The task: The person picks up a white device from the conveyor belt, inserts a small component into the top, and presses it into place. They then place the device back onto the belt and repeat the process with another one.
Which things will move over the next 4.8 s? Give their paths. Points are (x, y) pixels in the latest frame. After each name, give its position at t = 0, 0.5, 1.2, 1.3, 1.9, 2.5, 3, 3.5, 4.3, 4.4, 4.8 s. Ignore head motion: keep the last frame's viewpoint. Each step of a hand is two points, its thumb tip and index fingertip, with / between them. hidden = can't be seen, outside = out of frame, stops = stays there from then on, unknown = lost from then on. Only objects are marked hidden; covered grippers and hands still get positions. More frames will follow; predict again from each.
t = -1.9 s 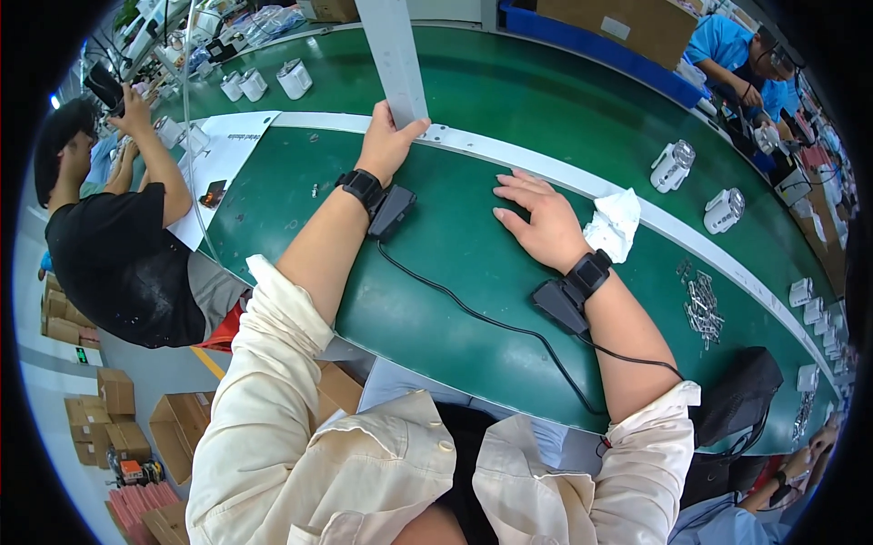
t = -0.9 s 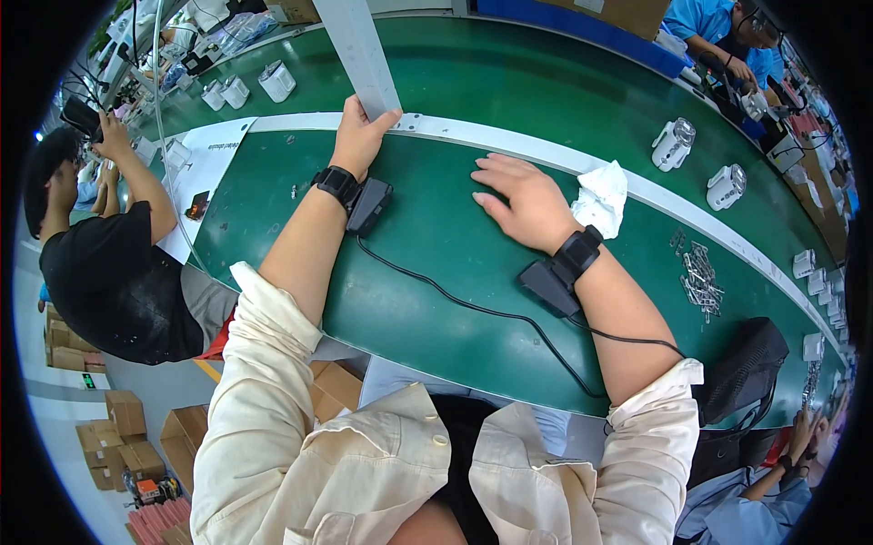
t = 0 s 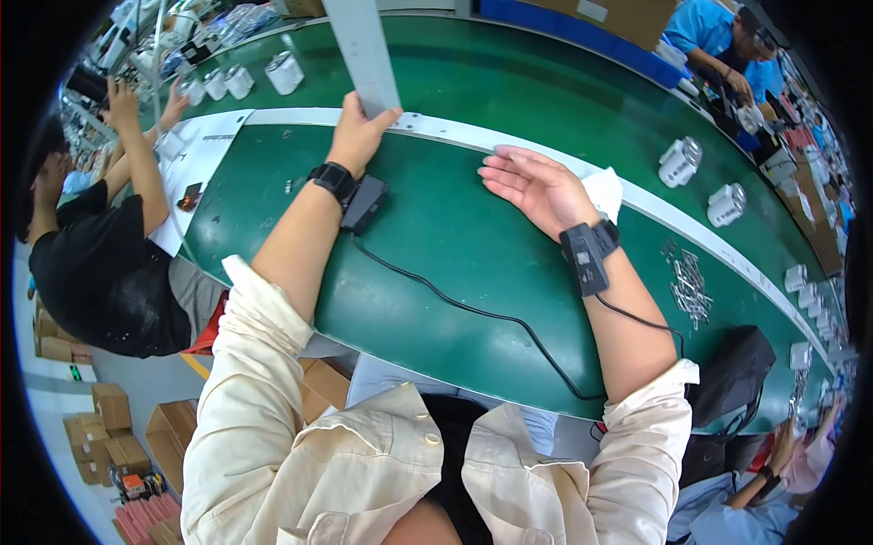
white device with chrome top: (284, 72) (284, 72) (295, 64) (295, 65) (381, 15) (537, 218) (524, 228) (524, 231) (507, 215) (509, 213) (511, 203)
left hand: (398, 108)/(373, 91) (396, 109)/(377, 92) (315, 71)/(277, 81) (317, 70)/(285, 77) (432, 123)/(381, 84) (525, 296)/(531, 186) (523, 299)/(525, 201) (526, 304)/(523, 202) (521, 275)/(497, 185) (519, 272)/(496, 185) (520, 260)/(491, 190)
right hand: (520, 152)/(497, 150) (520, 155)/(498, 151) (491, 246)/(478, 236) (496, 259)/(485, 244) (541, 226)/(539, 188) (520, 294)/(536, 190) (560, 260)/(558, 223) (549, 266)/(550, 238) (538, 261)/(545, 237) (541, 255)/(547, 232) (543, 231)/(521, 191)

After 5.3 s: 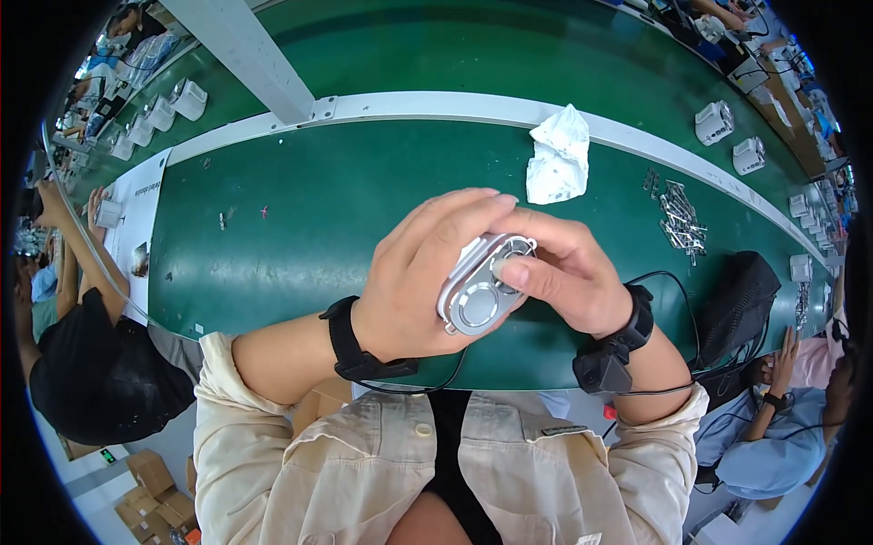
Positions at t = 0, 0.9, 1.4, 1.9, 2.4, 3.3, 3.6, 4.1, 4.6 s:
white device with chrome top: (483, 282) (480, 269) (495, 268) (500, 265) (495, 265) (500, 271) (497, 251) (543, 86) (571, 81)
left hand: (512, 290)/(511, 202) (515, 283)/(497, 193) (523, 286)/(506, 203) (512, 269)/(514, 201) (513, 279)/(507, 200) (516, 282)/(511, 209) (517, 272)/(510, 194) (501, 218)/(446, 131) (374, 148)/(314, 111)
right hand: (516, 269)/(468, 235) (520, 245)/(457, 204) (527, 242)/(472, 194) (523, 232)/(477, 197) (525, 227)/(481, 194) (530, 237)/(483, 200) (521, 215)/(476, 193) (561, 52)/(537, 56) outside

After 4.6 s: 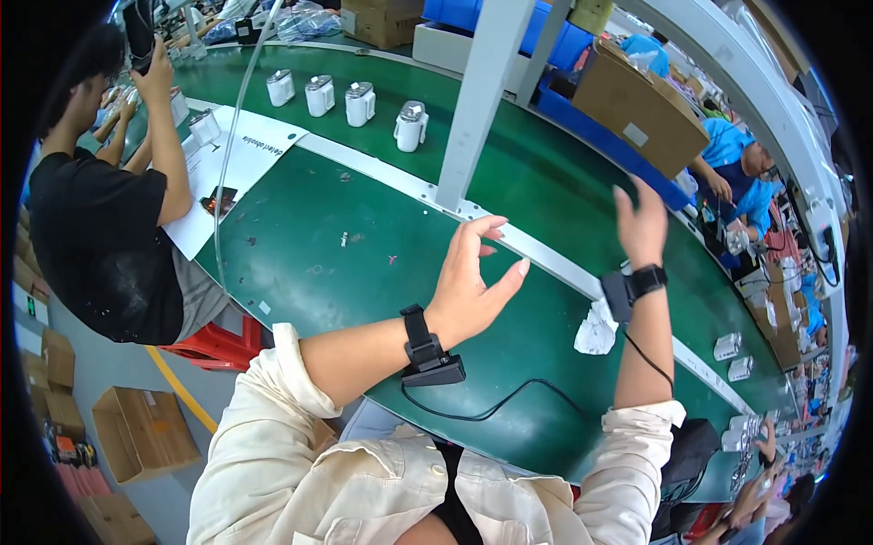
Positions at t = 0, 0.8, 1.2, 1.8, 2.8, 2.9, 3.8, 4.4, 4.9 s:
white device with chrome top: (636, 279) (663, 286) stops
white device with chrome top: (411, 127) (424, 130) (547, 123) (572, 348) (534, 358) (533, 358) (529, 349) (524, 350) (522, 349)
left hand: (526, 270)/(505, 221) (522, 273)/(501, 225) (527, 276)/(490, 213) (542, 392)/(565, 291) (528, 368)/(535, 322) (529, 367)/(536, 323) (526, 351)/(531, 314) (528, 356)/(528, 316) (531, 366)/(531, 316)
right hand: (619, 194)/(632, 180) (426, 148)/(426, 106) (539, 136)/(534, 113) (562, 403)/(567, 318) (570, 364)/(572, 360) (569, 365)/(572, 358) (566, 361)/(586, 338) (558, 361)/(575, 340) (557, 372)/(573, 336)

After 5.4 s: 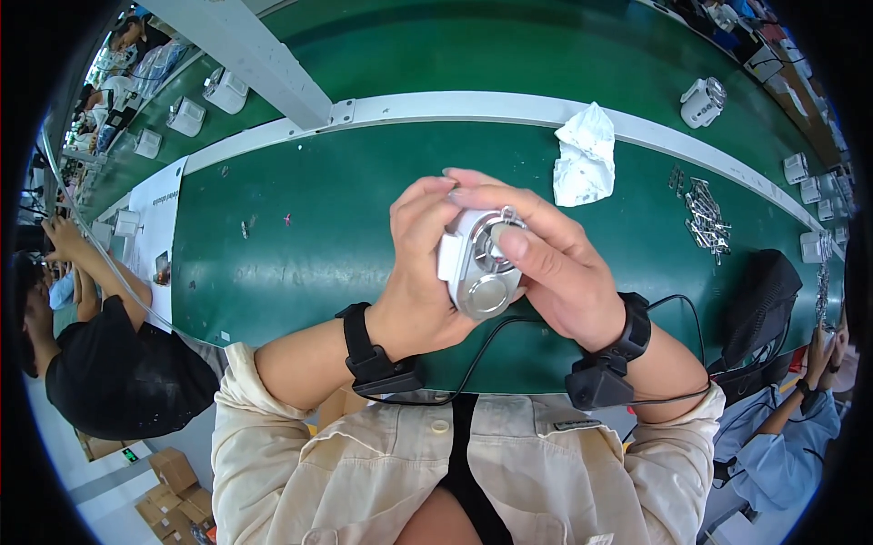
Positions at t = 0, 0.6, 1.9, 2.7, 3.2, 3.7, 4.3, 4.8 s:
white device with chrome top: (480, 262) (480, 278) (483, 273) (517, 39) (539, 38) stops
white device with chrome top: (233, 86) (233, 86) (233, 86) (233, 86) (354, 41) (432, 224) (454, 242) (447, 241)
left hand: (515, 291)/(467, 206) (508, 296)/(483, 214) (506, 301)/(487, 214) (495, 238)/(415, 149) (474, 220)/(400, 154) (477, 270)/(409, 123) (484, 254)/(427, 178) (468, 238)/(424, 177)
right hand: (510, 237)/(458, 192) (480, 248)/(433, 197) (475, 243)/(442, 188) (531, 6)/(533, 10) (339, 62)/(342, 14) (496, 274)/(410, 151) (489, 238)/(493, 219) (479, 229)/(476, 198)

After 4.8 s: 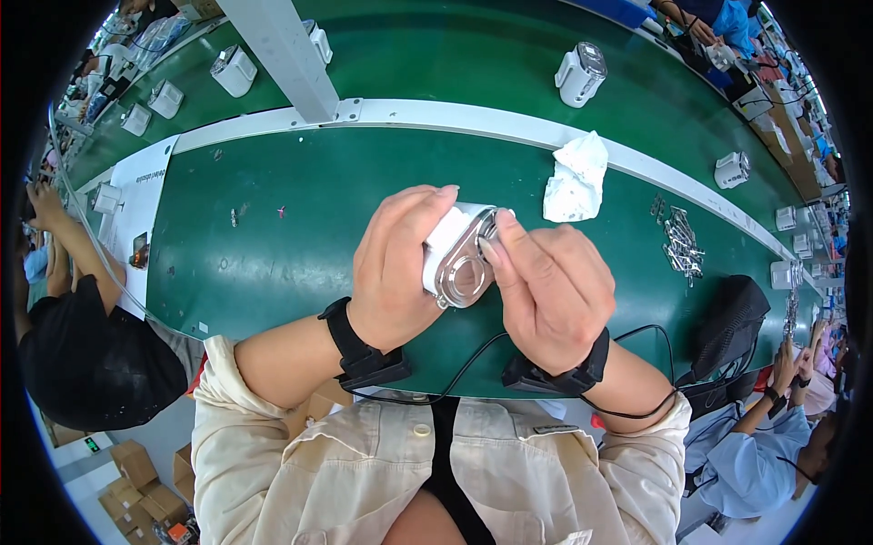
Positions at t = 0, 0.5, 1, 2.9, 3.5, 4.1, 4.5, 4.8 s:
white device with chrome top: (461, 253) (468, 251) (483, 259) (615, 82) stops
white device with chrome top: (316, 44) (316, 44) (316, 44) (343, 78) (456, 244) (462, 254) (466, 254) (470, 262)
left hand: (477, 252)/(452, 188) (484, 276)/(451, 189) (491, 287)/(469, 206) (425, 181)/(319, 128) (481, 260)/(457, 168) (480, 262)/(464, 191) (470, 254)/(458, 195) (479, 270)/(466, 205)
right hand: (500, 246)/(504, 216) (504, 232)/(470, 186) (507, 239)/(461, 190) (403, 88)/(375, 40) (494, 282)/(507, 234) (501, 240)/(503, 219) (495, 251)/(500, 213) (495, 228)/(457, 188)

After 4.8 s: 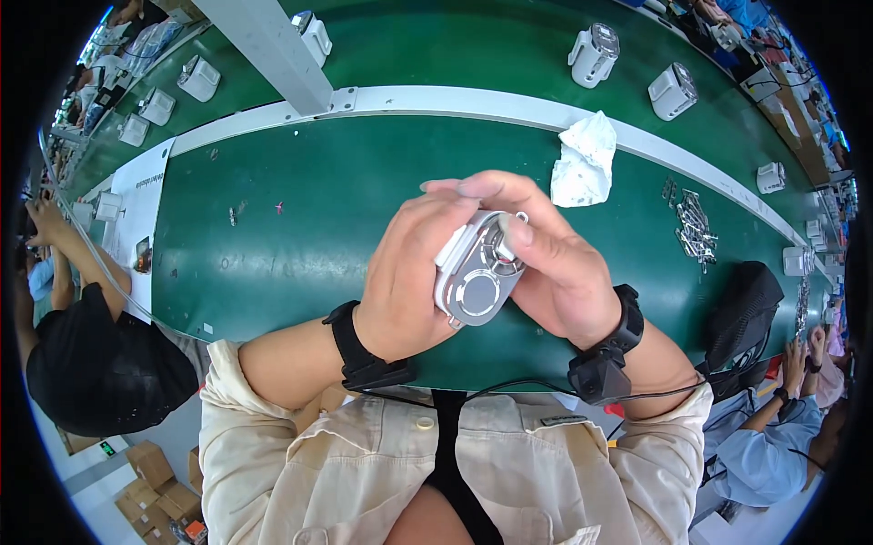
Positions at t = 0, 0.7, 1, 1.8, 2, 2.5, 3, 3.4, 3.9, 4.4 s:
white device with chrome top: (479, 266) (474, 263) (477, 266) (541, 45) (556, 46) stops
white device with chrome top: (312, 37) (312, 37) (312, 37) (312, 37) (312, 37) (351, 97) (429, 255) (433, 260) (436, 249) (458, 260)
left hand: (490, 267)/(474, 202) (491, 268)/(468, 202) (494, 274)/(475, 210) (495, 235)/(416, 148) (477, 234)/(400, 156) (428, 182)/(311, 124) (492, 264)/(450, 162) (480, 258)/(446, 178) (480, 261)/(446, 179) (485, 280)/(461, 198)
right hand: (506, 227)/(464, 181) (507, 215)/(455, 189) (500, 244)/(463, 195) (557, 21)/(552, 26) outside (426, 107)/(373, 48) (513, 265)/(513, 188) (493, 240)/(502, 222) (489, 235)/(488, 201) (466, 248)/(433, 191)

